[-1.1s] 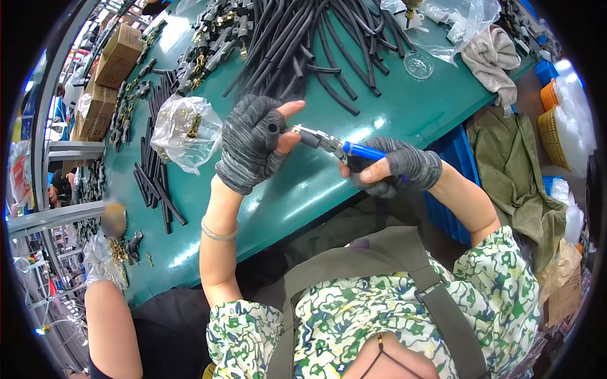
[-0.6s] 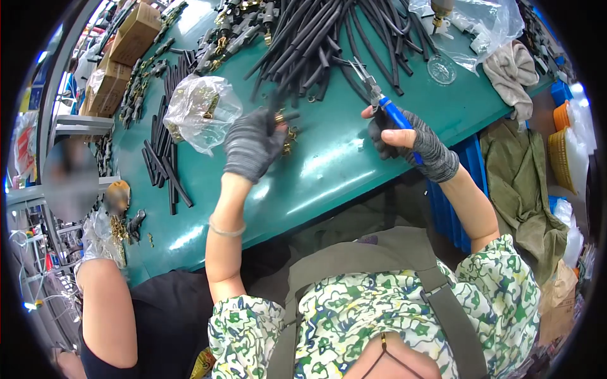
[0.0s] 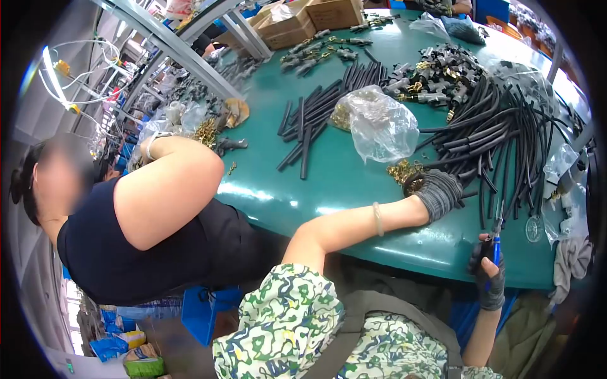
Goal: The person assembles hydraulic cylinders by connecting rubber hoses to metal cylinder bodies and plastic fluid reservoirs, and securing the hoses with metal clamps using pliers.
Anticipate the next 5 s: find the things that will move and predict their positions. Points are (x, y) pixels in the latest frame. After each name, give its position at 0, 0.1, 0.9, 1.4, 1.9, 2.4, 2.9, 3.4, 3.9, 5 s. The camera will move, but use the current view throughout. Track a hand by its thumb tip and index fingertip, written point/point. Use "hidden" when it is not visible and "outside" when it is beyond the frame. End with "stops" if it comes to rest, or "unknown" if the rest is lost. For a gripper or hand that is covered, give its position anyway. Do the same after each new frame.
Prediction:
blue-handled pliers: (497, 237) (496, 239) (478, 239) (476, 245) (487, 260) (498, 273) (499, 273) (494, 269) (499, 258) (491, 224)
black rubber hose: (461, 189) (462, 189) (446, 195) (451, 198) (432, 146) (461, 153) (458, 151) (461, 156) (474, 210) (468, 246)
brass hose clamp: hidden hidden (471, 202) (467, 209) (473, 225) (478, 241) (475, 245) (472, 242) (475, 227) (491, 191)
left hand: (452, 195)/(449, 189) (454, 195)/(451, 189) (468, 206)/(463, 201) (468, 217)/(462, 203) (453, 186)/(497, 174) (478, 194)/(515, 206) (474, 197)/(509, 212) (477, 204)/(509, 223) (469, 200)/(502, 188) (502, 207)/(501, 211)
right hand: (487, 259)/(484, 236) (486, 260)/(484, 236) (458, 268)/(471, 231) (459, 267)/(466, 238) (471, 278)/(466, 267) (486, 294)/(476, 286) (491, 296)/(476, 290) (487, 294)/(470, 287) (491, 281)/(471, 271) (553, 198)/(561, 188)

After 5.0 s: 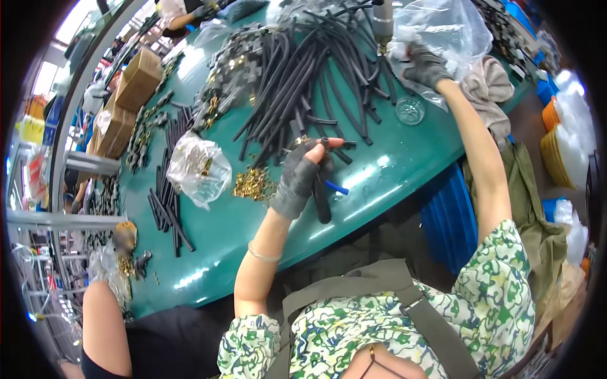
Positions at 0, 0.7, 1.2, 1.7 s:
black rubber hose: (322, 204) (349, 193) (359, 177) (380, 153)
brass hose clamp: hidden (345, 129) (362, 113) (393, 90)
brass hose clamp: (302, 140) (352, 127) (368, 112) (399, 91)
white plastic reservoir: hidden (423, 99) (433, 97) (436, 97)
left hand: (321, 145)/(336, 142) (366, 137)/(372, 140) (380, 124)/(383, 128) (406, 104)/(406, 111)
right hand: (407, 67)/(409, 51) (414, 100)/(418, 86) (425, 95)/(429, 80) (441, 87)/(433, 83)

